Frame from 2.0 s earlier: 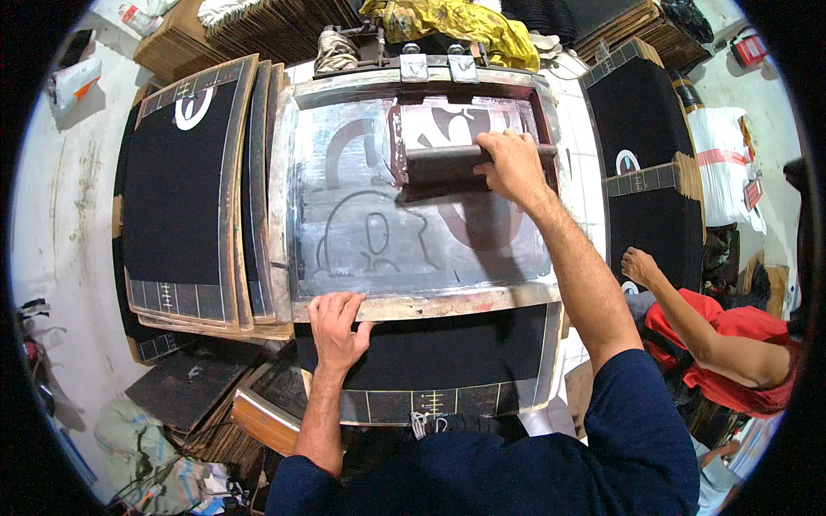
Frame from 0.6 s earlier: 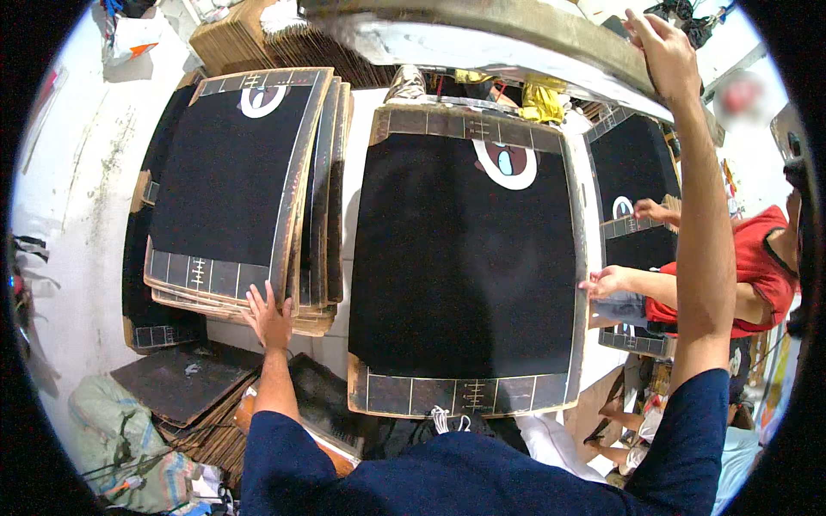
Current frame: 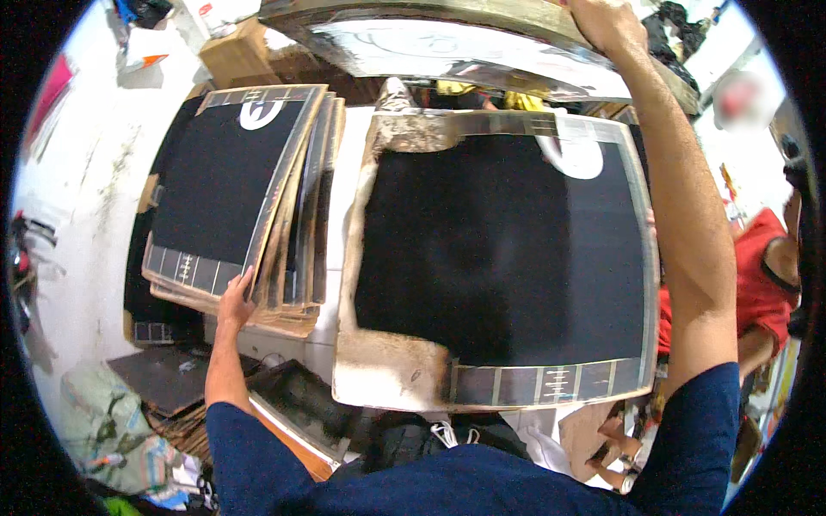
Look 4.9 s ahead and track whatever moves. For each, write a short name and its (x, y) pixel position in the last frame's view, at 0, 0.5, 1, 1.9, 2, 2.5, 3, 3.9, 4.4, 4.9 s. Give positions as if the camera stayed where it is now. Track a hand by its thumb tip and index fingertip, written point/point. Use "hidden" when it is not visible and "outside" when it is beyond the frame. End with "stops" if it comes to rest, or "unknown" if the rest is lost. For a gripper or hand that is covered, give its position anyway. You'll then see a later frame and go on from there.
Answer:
wooden screen printing frame: (471, 43) (468, 45) (478, 41) (474, 43) (472, 43) (477, 42) (461, 205) (447, 219) stops
squeegee: hidden hidden hidden hidden hidden hidden (501, 127) (494, 144) (492, 142) (500, 204)
board with black printed shirt: (227, 187) (283, 231) (361, 302) (447, 277) (447, 276) (451, 271) (450, 332) stops
left hand: (248, 302)/(251, 267) (362, 345)/(358, 310) (323, 386)/(300, 382) (350, 344)/(321, 339) (349, 342)/(318, 337) (346, 318)/(316, 316) (333, 267)/(363, 277) (394, 319)/(397, 298) (397, 318)/(399, 297) (398, 311)/(400, 290)
right hand: outside outside outside outside outside outside (494, 248)/(503, 227) (495, 151)/(494, 142) (489, 151)/(496, 139) (503, 211)/(499, 200)

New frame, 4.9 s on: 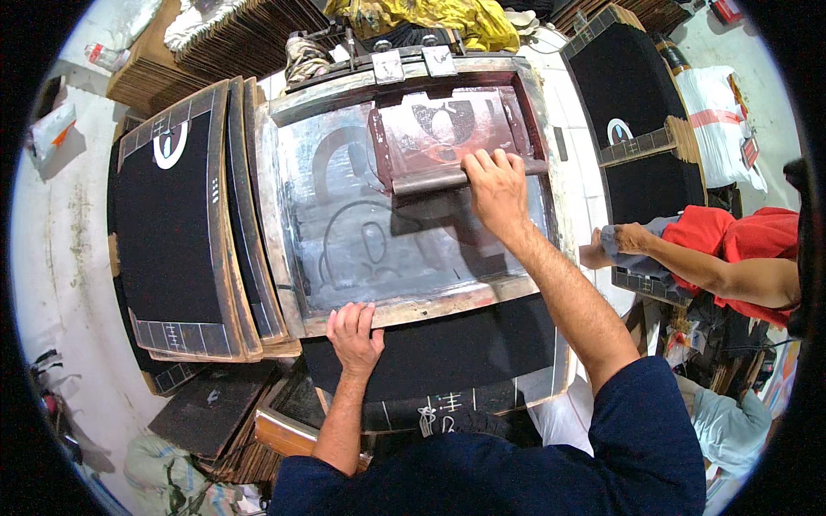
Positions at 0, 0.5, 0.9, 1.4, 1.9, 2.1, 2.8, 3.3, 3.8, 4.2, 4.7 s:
wooden screen printing frame: (410, 196) (410, 197) (412, 195) (384, 174) outside outside outside outside outside outside outside
squeegee: (467, 183) (467, 162) (432, 70) (420, 67) stops
board with black printed shirt: (174, 226) (174, 226) (174, 226) (174, 226) (174, 226) (174, 226) (195, 266) (327, 337) (344, 290) (417, 266) (426, 269)
left hand: (378, 322)/(371, 304) (379, 329)/(370, 308) (379, 331)/(370, 310) (370, 337)/(345, 302) (255, 328)/(234, 314) (258, 334)/(239, 317) (280, 359)/(281, 323) (470, 390)/(462, 368) (269, 401)/(276, 404) (333, 358)/(307, 357) (338, 364)/(310, 357)
right hand: (476, 179)/(469, 165) (471, 162)/(466, 140) (441, 80)/(433, 45) (502, 253)/(522, 216) unknown

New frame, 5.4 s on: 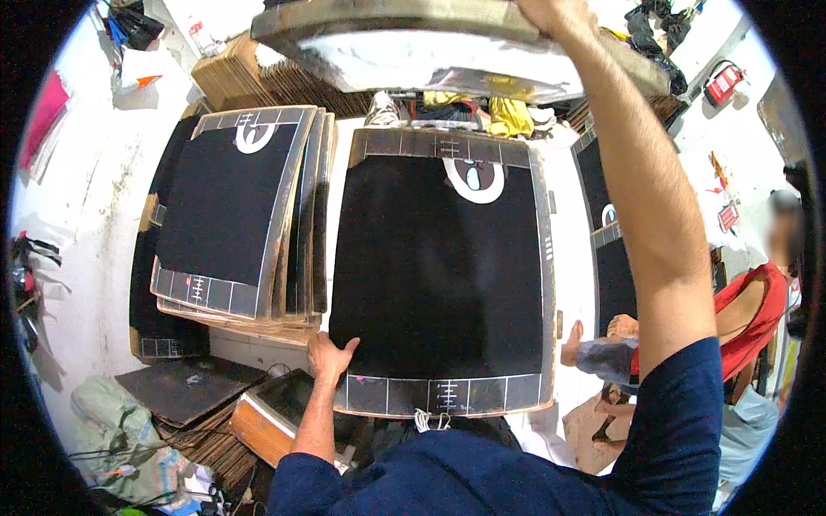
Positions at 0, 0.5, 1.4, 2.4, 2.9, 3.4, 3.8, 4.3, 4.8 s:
wooden screen printing frame: (445, 54) (448, 208) (441, 220) stops
squeegee: (477, 121) (477, 121) (470, 141) (489, 186) (478, 155) (477, 152) (480, 188) stops
board with black printed shirt: (443, 268) (448, 329) stops
left hand: (356, 339)/(321, 330) (337, 273)/(363, 278) (397, 325)/(393, 301) (397, 319)/(393, 294) (391, 321)/(393, 298) (390, 321)/(392, 300) (392, 322)/(392, 300) (392, 320)/(391, 300) (398, 312)/(396, 291)
right hand: outside (472, 255)/(483, 229) (467, 149)/(468, 135) (488, 194)/(489, 181) (478, 166)/(478, 155) (475, 161)/(475, 150) (478, 193)/(476, 181) (483, 205)/(479, 193) (481, 201)/(482, 188)

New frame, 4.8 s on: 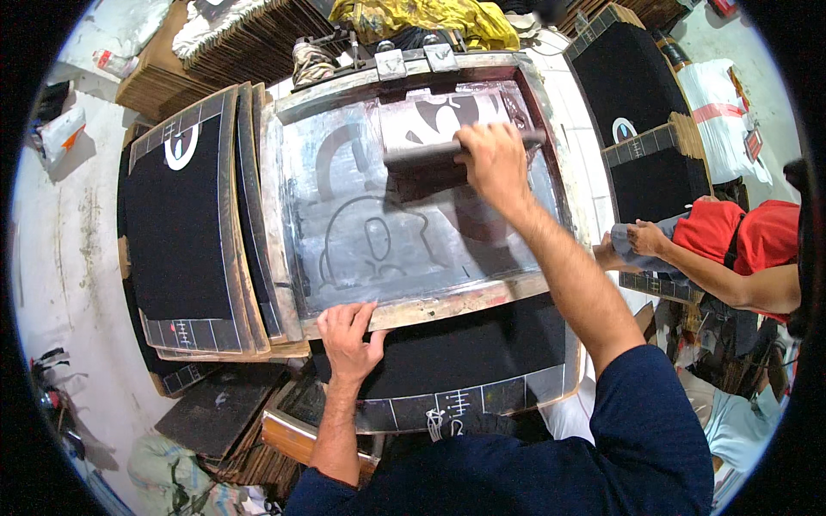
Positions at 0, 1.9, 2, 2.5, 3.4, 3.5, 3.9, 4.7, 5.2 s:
wooden screen printing frame: (413, 191) outside outside outside outside outside outside outside (405, 170)
squeegee: (462, 155) hidden hidden hidden hidden hidden hidden hidden (402, 47)
board with black printed shirt: (187, 226) (187, 226) (189, 240) (207, 266) (372, 278) (380, 262) (433, 264) (430, 254) (443, 347)
left hand: (381, 326)/(372, 305) (270, 335)/(245, 318) (252, 341)/(233, 313) (309, 365)/(292, 325) (294, 377)/(289, 383) (302, 367)/(295, 372) (344, 360)/(320, 358) (341, 348)/(314, 349) (244, 329)/(284, 283)

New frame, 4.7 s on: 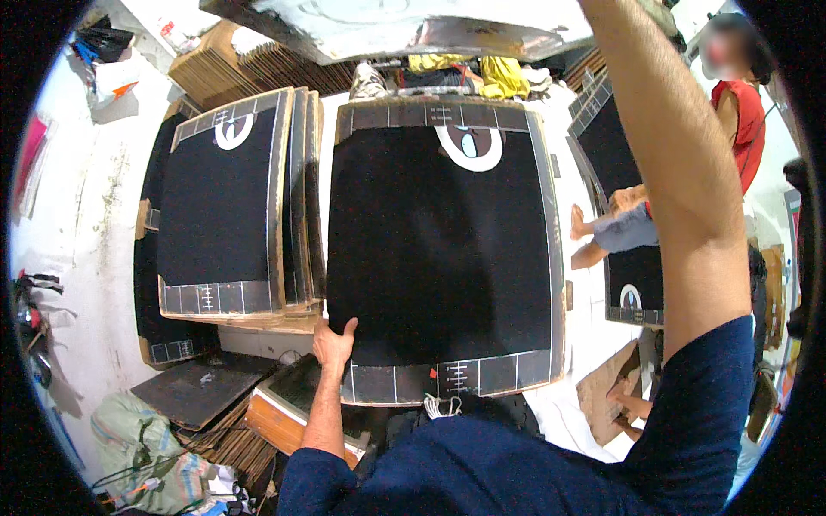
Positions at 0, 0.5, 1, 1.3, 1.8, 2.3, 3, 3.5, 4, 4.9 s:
wooden screen printing frame: (426, 23) (449, 154) (436, 191) (436, 191) (436, 191) (436, 191) (440, 192) (437, 188) (442, 163) (444, 14)
squeegee: hidden (475, 76) (475, 76) (457, 77) (467, 118) (469, 140) (482, 155) (462, 107) (472, 72) hidden
board with black printed shirt: (443, 248) (455, 302) stops
left hand: (354, 321)/(327, 322) (300, 252)/(335, 231) (402, 297)/(386, 271) (398, 303)/(387, 278) (397, 304)/(387, 279) (396, 304)/(387, 280) (391, 294)/(386, 271) (391, 295)/(385, 273) (379, 255)/(361, 222) (287, 307)/(273, 279)
right hand: outside (488, 192)/(494, 176) (468, 120)/(470, 82) (468, 118)/(470, 104) (479, 152)/(476, 142) (482, 169)/(478, 159) (480, 168)/(478, 151) (465, 110)/(466, 87) (498, 190)/(513, 172) outside

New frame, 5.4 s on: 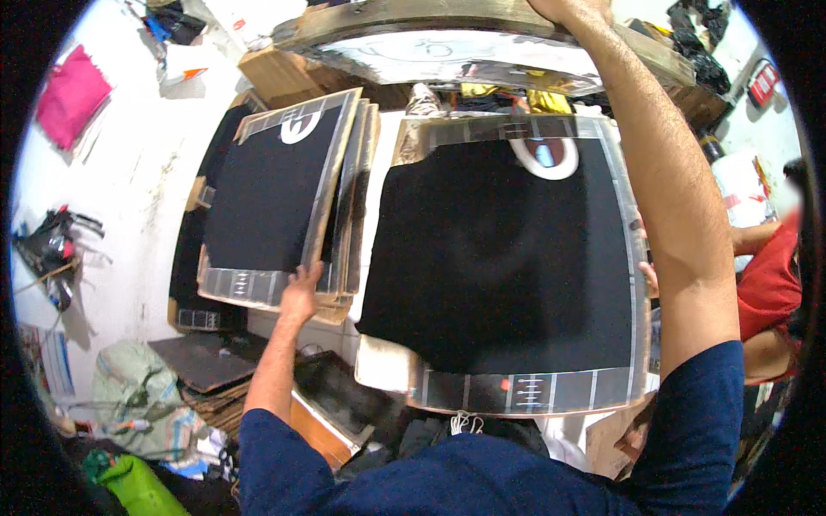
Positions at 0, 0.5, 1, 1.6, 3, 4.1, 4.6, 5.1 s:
wooden screen printing frame: (478, 49) (477, 45) (482, 51) (486, 51) (466, 55) (482, 150) (476, 209) (476, 209)
board with black printed shirt: (274, 200) (401, 275) (428, 271) (476, 269) (475, 269) (474, 282) stops
left hand: (313, 298)/(321, 262) (503, 378)/(505, 350) (331, 337)/(322, 346) (382, 328)/(355, 324) (377, 325)/(351, 319) (342, 232)/(378, 214) (438, 298)/(420, 275) (423, 307)/(424, 286)
right hand: outside outside outside outside outside (538, 146)/(544, 143) (513, 157)/(521, 120) (511, 143)/(512, 133)

